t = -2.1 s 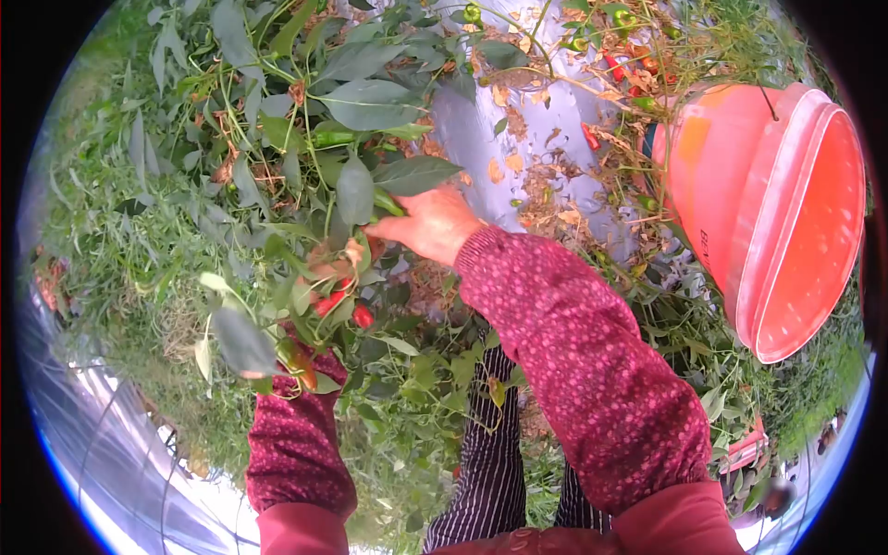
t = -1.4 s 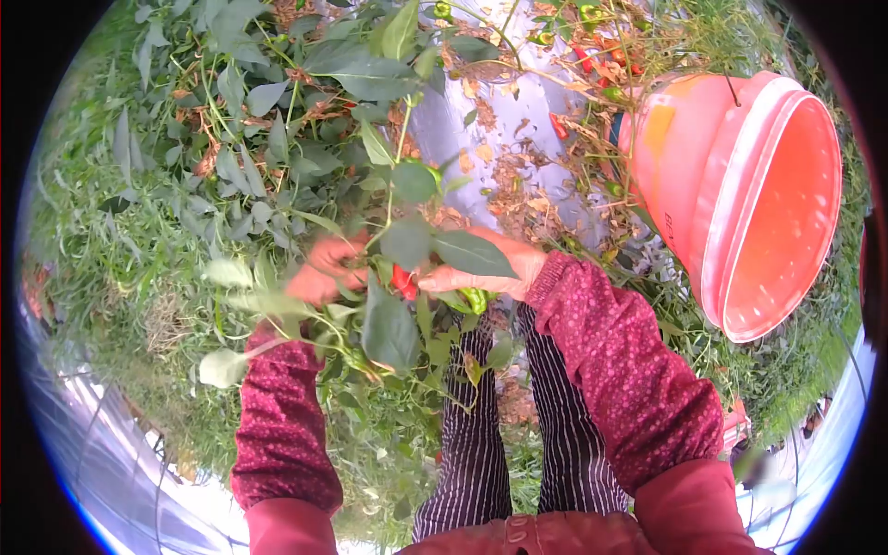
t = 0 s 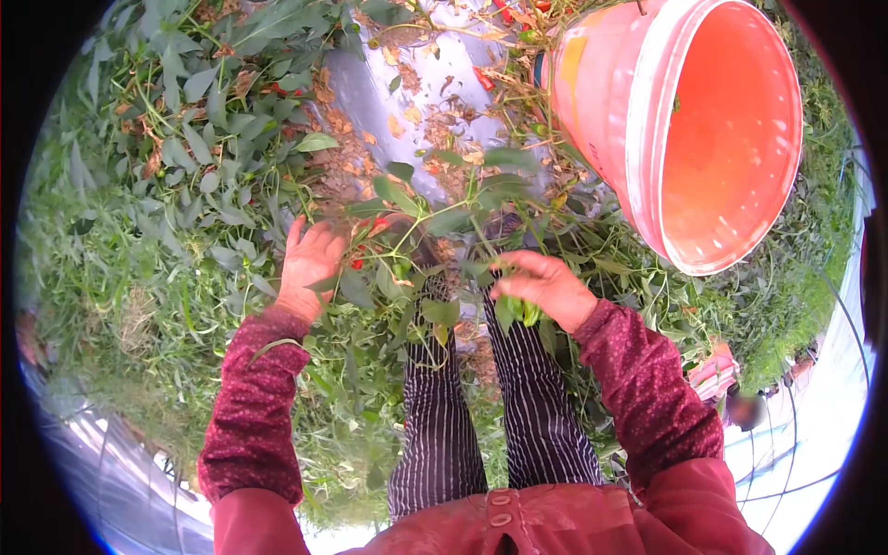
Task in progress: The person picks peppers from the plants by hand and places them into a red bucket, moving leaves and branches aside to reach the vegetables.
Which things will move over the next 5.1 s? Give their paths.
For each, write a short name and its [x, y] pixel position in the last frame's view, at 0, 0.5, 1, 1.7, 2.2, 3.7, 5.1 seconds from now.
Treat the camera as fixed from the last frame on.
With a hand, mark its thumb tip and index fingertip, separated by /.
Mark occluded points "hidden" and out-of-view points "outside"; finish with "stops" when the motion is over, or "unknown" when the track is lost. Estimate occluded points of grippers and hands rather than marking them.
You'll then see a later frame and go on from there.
leafy pepper branch: [409, 243] [388, 246] [419, 238] [470, 185] [428, 187] hidden hidden
handful of green peppers: [516, 308] [448, 280] [498, 320] [509, 286] hidden hidden hidden
thin dry plant stem: hidden hidden hidden hidden hidden [153, 96] [224, 495]
bushy pepper plant: [208, 111] [208, 111] [208, 111] [208, 111] [208, 111] [191, 43] [69, 177]
left hand: [333, 259]/[343, 238] [340, 260]/[347, 235] [342, 257]/[350, 233] [488, 298]/[505, 256] [535, 411]/[516, 405] [157, 120]/[137, 122] [232, 529]/[227, 507]
right hand: [501, 284]/[491, 269] [411, 264]/[410, 235] [455, 314]/[447, 304] [484, 310]/[476, 270] [538, 346]/[541, 322] [617, 255]/[625, 209] [281, 427]/[277, 397]

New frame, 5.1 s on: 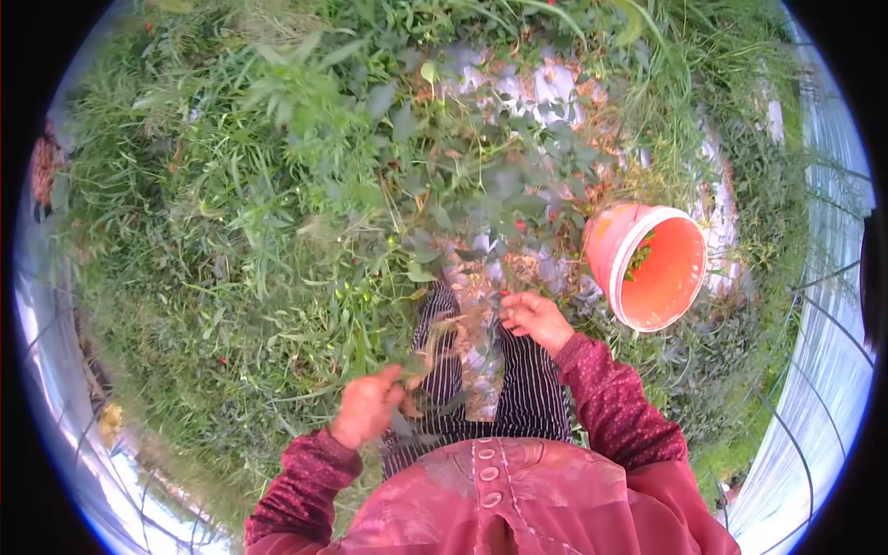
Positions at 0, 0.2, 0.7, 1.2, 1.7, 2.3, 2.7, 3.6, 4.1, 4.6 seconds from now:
thin dry plant stem: [423, 358] [350, 358] hidden hidden hidden hidden hidden hidden hidden hidden
leafy pepper branch with dry twigs: hidden hidden [407, 200] [408, 215] [396, 268] [363, 315] [342, 302] [353, 286] [251, 288] [264, 272]
handful of green peppers: hidden hidden hidden hidden hidden [393, 332] [386, 342] [447, 301] [484, 276] [428, 254]
left hand: [401, 392]/[404, 375] [340, 384]/[337, 372] [394, 183]/[379, 157] [405, 218]/[395, 209] [398, 285]/[397, 278] [343, 334]/[359, 334] [340, 340]/[352, 326] [350, 331]/[350, 299] [217, 320]/[243, 325] [223, 321]/[252, 324]
right hand: [512, 311]/[504, 304] [520, 310]/[513, 303] [507, 339]/[502, 327] [500, 324]/[494, 321] [490, 297]/[483, 290] [446, 278]/[437, 270] [396, 303]/[376, 277] [392, 348]/[375, 312] [465, 289]/[469, 282] [375, 269]/[364, 233]

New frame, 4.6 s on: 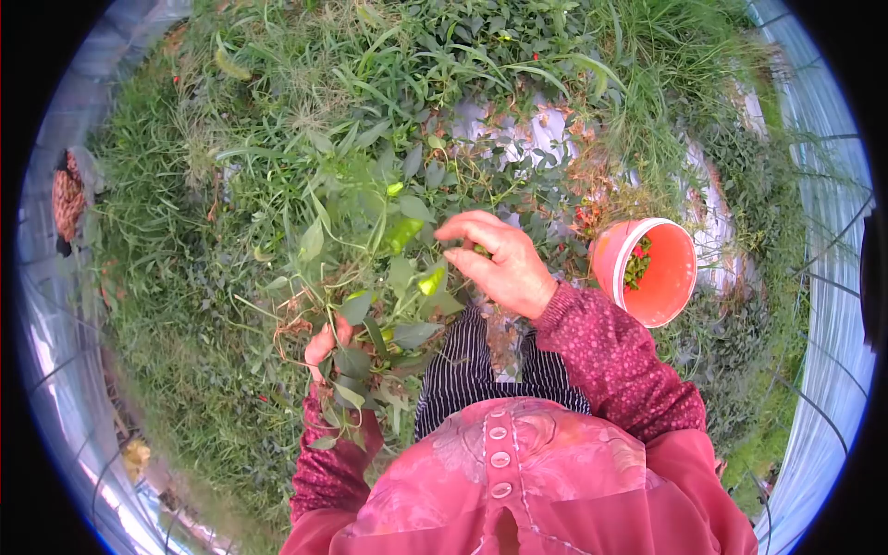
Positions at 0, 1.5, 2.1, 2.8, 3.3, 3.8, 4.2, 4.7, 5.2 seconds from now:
leafy pepper branch with dry twigs: [354, 284] [420, 311] [286, 312] hidden hidden hidden hidden hidden hidden
handful of green peppers: [481, 251] [441, 328] [576, 259] hidden hidden hidden hidden hidden hidden
left hand: [320, 321]/[343, 324] [429, 316]/[425, 315] [273, 331]/[261, 324] [452, 232]/[446, 234] [447, 236]/[434, 232] [456, 294]/[452, 287] [474, 319]/[470, 308] [441, 297]/[442, 283] [466, 260]/[464, 249]
right hand: [453, 261]/[445, 243] [436, 336]/[442, 324] [565, 263]/[568, 257] [556, 248]/[554, 241] [519, 260]/[516, 255] [458, 266]/[463, 271] [472, 306]/[469, 297] [493, 316]/[487, 315] [507, 319]/[504, 319]

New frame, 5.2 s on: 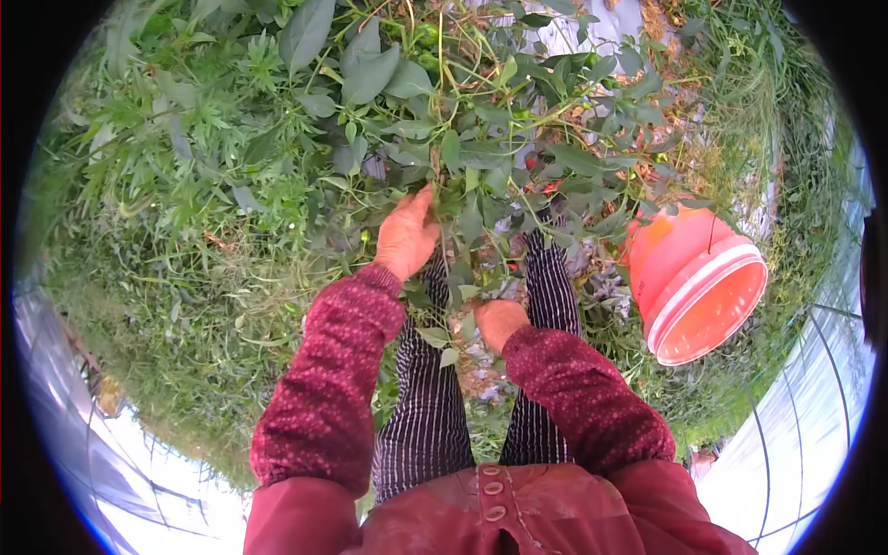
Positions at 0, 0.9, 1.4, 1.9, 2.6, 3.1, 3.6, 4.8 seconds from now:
handful of red and green peppers: hidden hidden [459, 224] [450, 252] [504, 216] [508, 229] [584, 325] hidden
bushy pepper plant: [465, 125] [469, 134] [477, 126] [477, 126] [477, 126] [462, 133] [482, 142] [471, 122]
left hand: [432, 222]/[432, 195] [453, 316]/[437, 321] [422, 291]/[426, 281] [447, 208]/[438, 184] [408, 250]/[416, 228] [452, 301]/[450, 293] [478, 294]/[479, 279] [446, 215]/[449, 205]
right hand: [487, 319]/[484, 314] [424, 272]/[433, 243] [453, 231]/[463, 222] [439, 253]/[445, 239] [482, 223]/[488, 200] [515, 209]/[512, 204] [583, 301]/[566, 263] [453, 233]/[448, 207]

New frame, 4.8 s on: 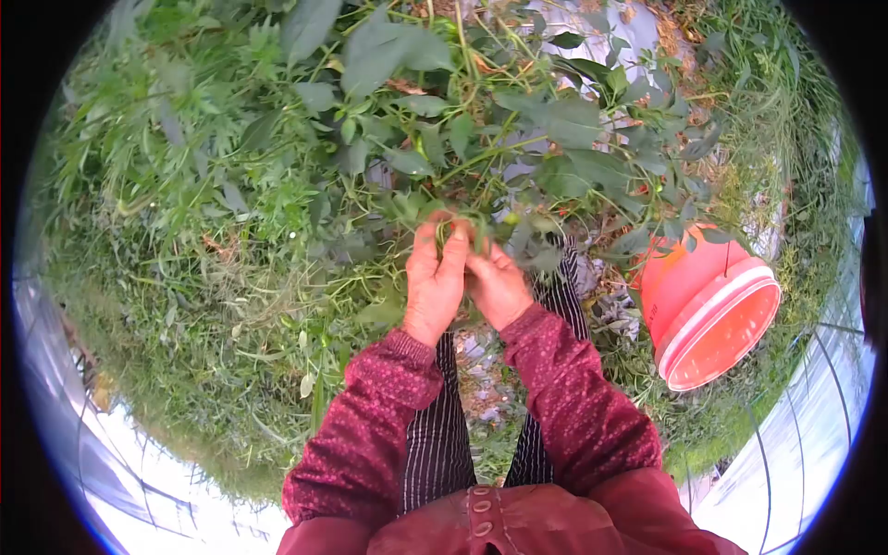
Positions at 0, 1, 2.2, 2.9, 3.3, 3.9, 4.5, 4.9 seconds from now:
handful of red and green peppers: hidden [445, 258] [434, 260] [432, 271] [438, 256] [440, 251] [458, 229] [423, 260]
bushy pepper plant: [486, 132] [477, 120] [477, 120] [477, 120] [477, 120] [477, 120] [465, 117] [464, 129]
left hand: [455, 232]/[458, 221] [415, 216]/[414, 236] [400, 255]/[388, 238] [422, 220]/[432, 216] [345, 218]/[352, 216] [393, 185]/[398, 171] [308, 209]/[314, 184] [342, 263]/[336, 252]
right hand: [461, 251]/[457, 223] [452, 228]/[431, 233] [433, 235]/[415, 223] [425, 247]/[415, 229] [430, 239]/[425, 224] [432, 235]/[426, 217] [455, 209]/[460, 179] [424, 268]/[406, 250]

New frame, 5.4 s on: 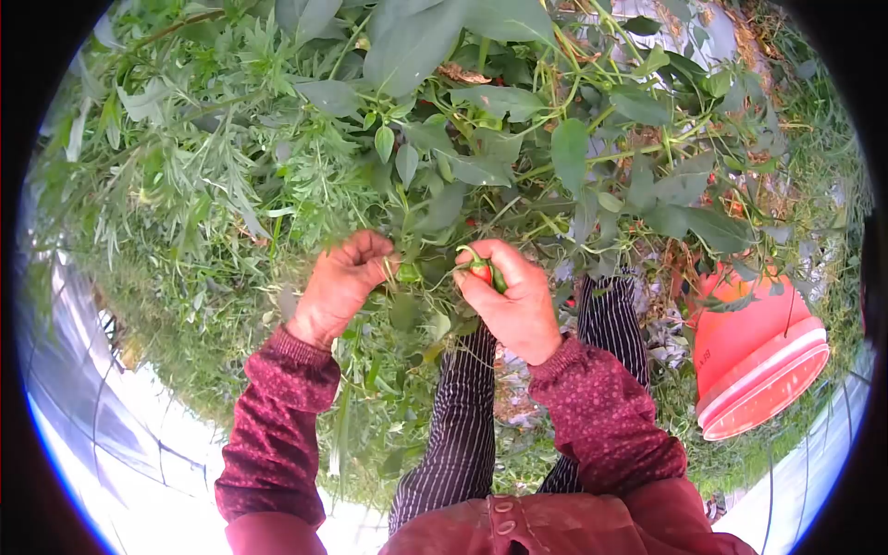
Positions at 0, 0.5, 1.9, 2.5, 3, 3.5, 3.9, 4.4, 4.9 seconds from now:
handful of red and green peppers: [483, 273] [439, 300] [420, 362] [409, 376] [425, 375] [484, 318] [478, 322] [545, 417] [628, 415]
bushy pepper plant: [541, 125] [531, 142] [533, 138] [533, 138] [531, 109] [514, 140] [512, 118] stops
small green pepper: hidden hidden hidden hidden hidden hidden [439, 302] [514, 353] [580, 397]
left hand: [398, 261]/[399, 252] [425, 280]/[425, 273] [350, 329]/[371, 285] [390, 288]/[387, 275] [515, 174]/[520, 155] [488, 202]/[471, 169] [458, 323]/[475, 289] [430, 333]/[449, 310] [599, 406]/[594, 398]
right hand: [457, 283]/[463, 263] [435, 327]/[440, 300] [410, 386]/[425, 366] [406, 400]/[408, 376] [410, 406]/[385, 374] [467, 345]/[444, 311] [456, 346]/[441, 314] [529, 436]/[506, 416] [632, 397]/[619, 372]

